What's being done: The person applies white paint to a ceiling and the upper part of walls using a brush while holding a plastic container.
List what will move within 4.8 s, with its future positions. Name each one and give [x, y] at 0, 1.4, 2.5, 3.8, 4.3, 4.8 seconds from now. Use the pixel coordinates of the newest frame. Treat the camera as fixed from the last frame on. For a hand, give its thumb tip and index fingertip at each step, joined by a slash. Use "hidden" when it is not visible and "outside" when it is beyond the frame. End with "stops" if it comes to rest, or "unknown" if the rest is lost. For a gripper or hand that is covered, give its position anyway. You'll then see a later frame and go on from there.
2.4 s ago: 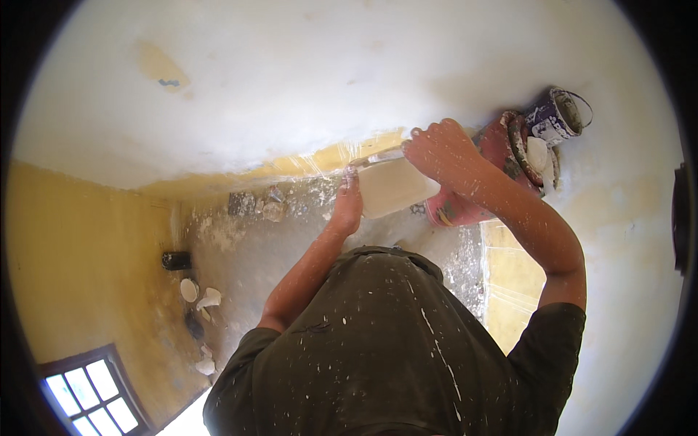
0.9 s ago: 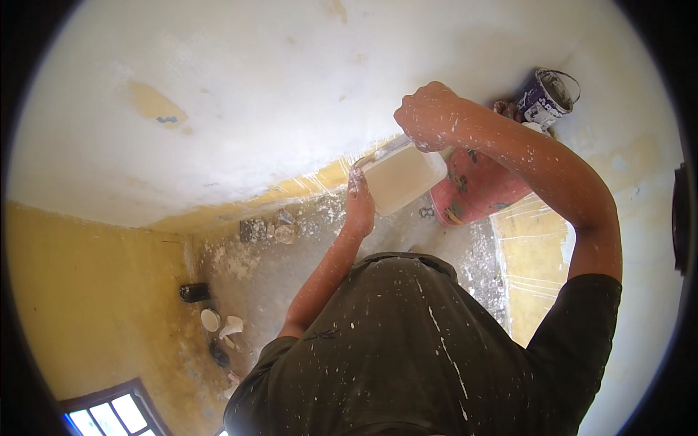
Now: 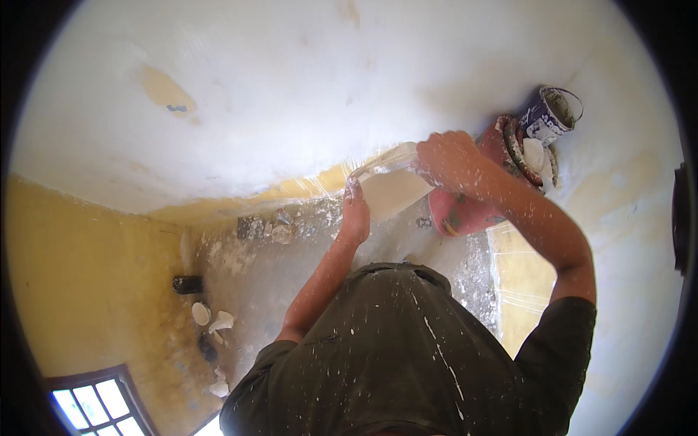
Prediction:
white plastic paint container: [393, 185] [355, 168] [360, 163] [362, 178] stops
wide paint brush: [397, 160] [404, 68] outside [418, 145] [480, 24] [447, 57]
left hand: [355, 180]/[366, 176] [327, 182]/[333, 174] [329, 171]/[337, 163] [333, 189]/[339, 181] [338, 178]/[345, 172] [337, 180]/[343, 174]
right hand: [426, 165]/[435, 162] [410, 90]/[404, 90] outside/[471, 3] [418, 150]/[415, 153] [502, 38]/[501, 41] [448, 84]/[439, 80]

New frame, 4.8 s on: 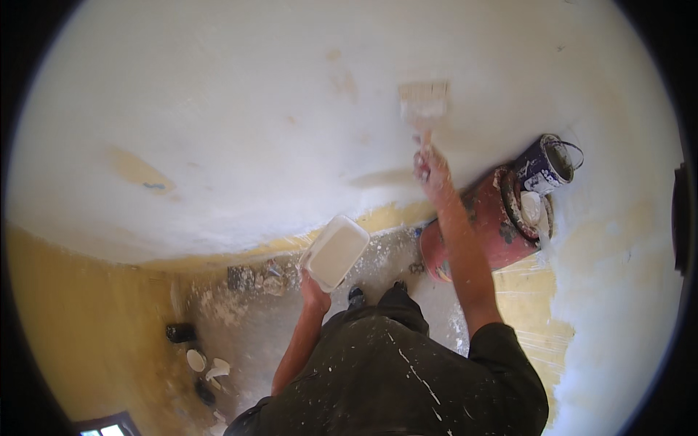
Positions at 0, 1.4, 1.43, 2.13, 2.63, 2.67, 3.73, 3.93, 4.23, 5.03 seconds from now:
white plastic paint container: [336, 252] [341, 248] [340, 248] [347, 252] [348, 244] [348, 245] [350, 252] [351, 246] [350, 243] [357, 251]
wide paint brush: [424, 112] [438, 81] [434, 88] [396, 166] outside outside [393, 141] [386, 24] outside [407, 195]
left hand: [307, 262]/[315, 252] [310, 261]/[318, 249] [310, 261]/[318, 249] [314, 265]/[321, 254] [317, 262]/[324, 248] [318, 262]/[324, 248] [312, 266]/[322, 254] [315, 263]/[324, 249] [313, 260]/[326, 246] [324, 264]/[331, 251]
right hand: [425, 148]/[415, 141] [442, 119]/[429, 113] [437, 125]/[426, 120] [396, 174]/[395, 177] outside [432, 9]/[411, 11] [395, 136]/[399, 137] [418, 18]/[434, 32] outside [407, 200]/[407, 205]

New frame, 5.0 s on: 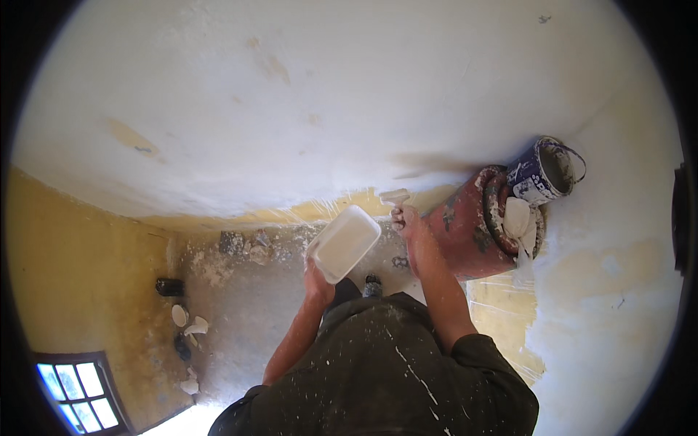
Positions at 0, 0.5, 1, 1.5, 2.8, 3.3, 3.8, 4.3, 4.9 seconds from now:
white plastic paint container: [345, 244] [339, 242] [340, 244] [340, 244] [334, 260] [332, 248] [330, 259] [316, 279] [319, 262]
wide paint brush: [396, 199] [418, 49] [403, 134] [394, 161] [393, 219] [394, 124] [390, 134] [382, 193] [376, 166]
left hand: [315, 251]/[323, 240] [308, 251]/[318, 239] [312, 253]/[319, 241] [337, 261]/[320, 245] [301, 269]/[311, 258] [329, 265]/[316, 248] [301, 268]/[310, 258] [287, 290]/[296, 281] [301, 275]/[300, 265]
right hand: [395, 204]/[394, 208] [453, 80]/[438, 87] [401, 158]/[395, 156] [393, 169]/[395, 176] [389, 215]/[385, 222] [397, 141]/[389, 146] [391, 148]/[383, 161] [382, 206]/[379, 215] [372, 169]/[372, 172]

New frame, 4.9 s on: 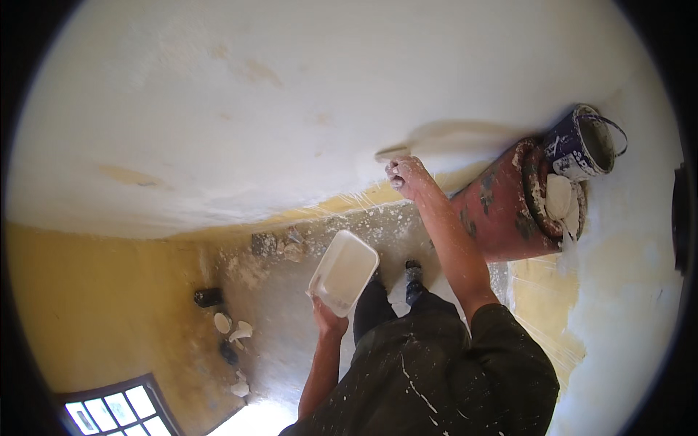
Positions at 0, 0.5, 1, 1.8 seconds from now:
white plastic paint container: [344, 272] [331, 275] [328, 292] [347, 289]
wide paint brush: [394, 157] [359, 157] [383, 185] [382, 168]
left hand: [324, 290]/[324, 276] [305, 289]/[313, 275] [332, 306]/[312, 294] [345, 306]/[326, 290]
right hand: [390, 160]/[390, 164] [369, 179]/[367, 171] [386, 202]/[385, 201] [387, 194]/[382, 195]

